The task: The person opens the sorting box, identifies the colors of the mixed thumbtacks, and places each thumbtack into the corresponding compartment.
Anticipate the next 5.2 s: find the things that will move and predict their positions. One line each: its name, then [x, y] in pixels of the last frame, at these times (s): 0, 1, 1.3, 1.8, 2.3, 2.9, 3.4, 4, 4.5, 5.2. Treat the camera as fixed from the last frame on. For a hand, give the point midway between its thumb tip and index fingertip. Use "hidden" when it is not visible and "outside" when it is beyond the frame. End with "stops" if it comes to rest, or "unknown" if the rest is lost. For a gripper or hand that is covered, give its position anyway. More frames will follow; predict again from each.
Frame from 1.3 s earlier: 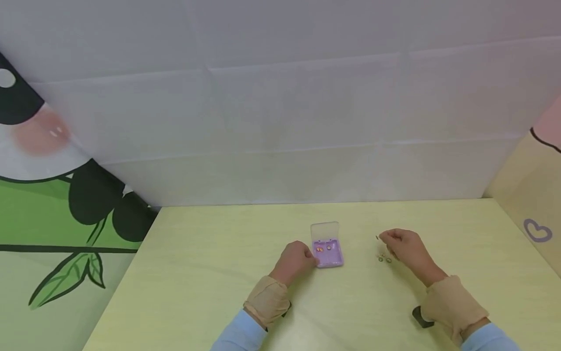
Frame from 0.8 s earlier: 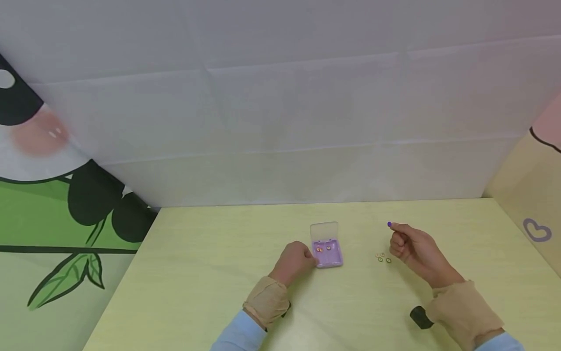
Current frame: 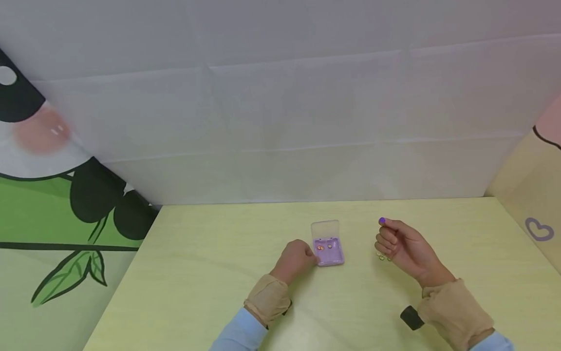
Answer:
purple thumbtack: [382, 220] [373, 226] [370, 229] [367, 233] [366, 235] [362, 238] [357, 240] [349, 243] [340, 240] [332, 246]
right hand: [377, 225] [369, 232] [366, 234] [364, 238] [363, 239] [356, 239] [349, 242] [344, 244] [332, 243] [327, 247]

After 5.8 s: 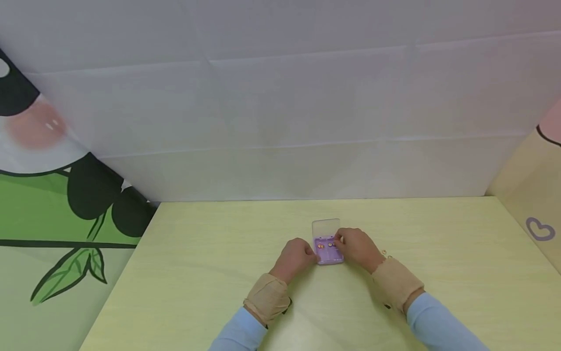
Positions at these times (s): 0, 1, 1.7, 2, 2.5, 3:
right hand: [327, 242] [376, 238] [384, 250] [384, 251] [387, 256] [389, 257]

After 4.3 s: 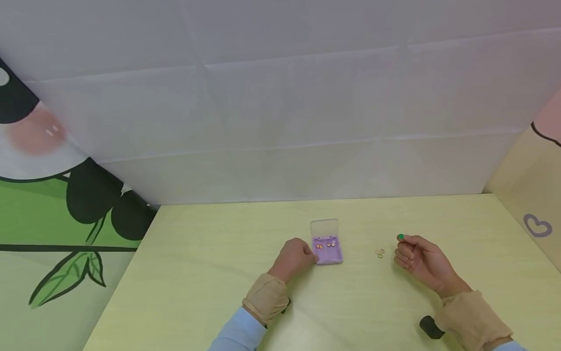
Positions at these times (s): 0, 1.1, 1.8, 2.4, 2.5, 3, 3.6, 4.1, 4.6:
green thumbtack: [401, 237] [381, 228] [354, 240] [340, 249] [338, 249] [327, 249] [322, 247] stops
right hand: [393, 240] [381, 236] [346, 242] [333, 250] [330, 250] [321, 250] [316, 248] stops

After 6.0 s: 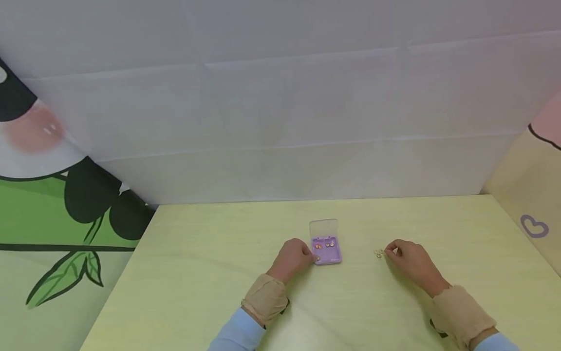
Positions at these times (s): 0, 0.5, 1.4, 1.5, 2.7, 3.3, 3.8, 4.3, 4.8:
green thumbtack: [379, 255] [379, 255] [378, 262] [378, 261] [379, 249] [379, 243] [366, 245] [356, 247] [346, 252]
right hand: [377, 251] [372, 260] [372, 258] [373, 256] [372, 251] [374, 248] [362, 249] [350, 248] [340, 252]

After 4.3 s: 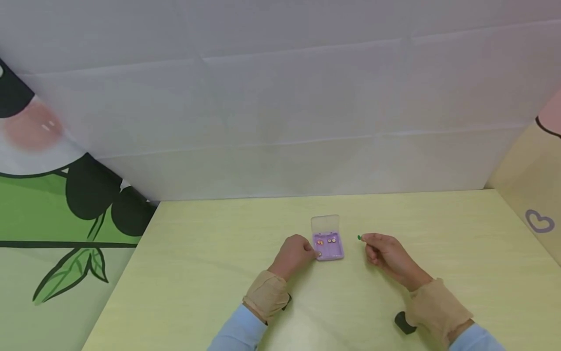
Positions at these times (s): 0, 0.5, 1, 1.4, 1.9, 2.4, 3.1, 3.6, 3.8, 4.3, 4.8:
green thumbtack: [359, 237] [349, 242] [339, 244] [333, 246] [326, 250] [324, 253] [325, 249] stops
right hand: [353, 239] [343, 243] [331, 245] [326, 246] [320, 249] [318, 250] [322, 245] [360, 240] [373, 241] [378, 245] [378, 245]

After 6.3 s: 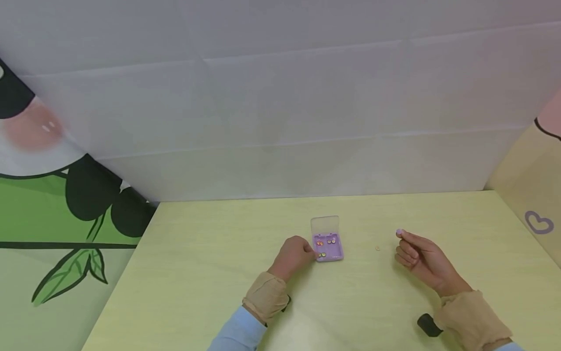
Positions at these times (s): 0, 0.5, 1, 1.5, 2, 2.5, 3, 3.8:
pale pink thumbtack: [400, 232] [386, 225] [373, 216] [358, 215] [343, 217] [336, 224] [335, 236] [332, 247]
left hand: [306, 258] [307, 250] [310, 242] [312, 235] [312, 233] [312, 233] [310, 242] [308, 250]
right hand: [392, 234] [379, 229] [367, 219] [349, 218] [335, 221] [331, 225] [329, 236] [354, 235]

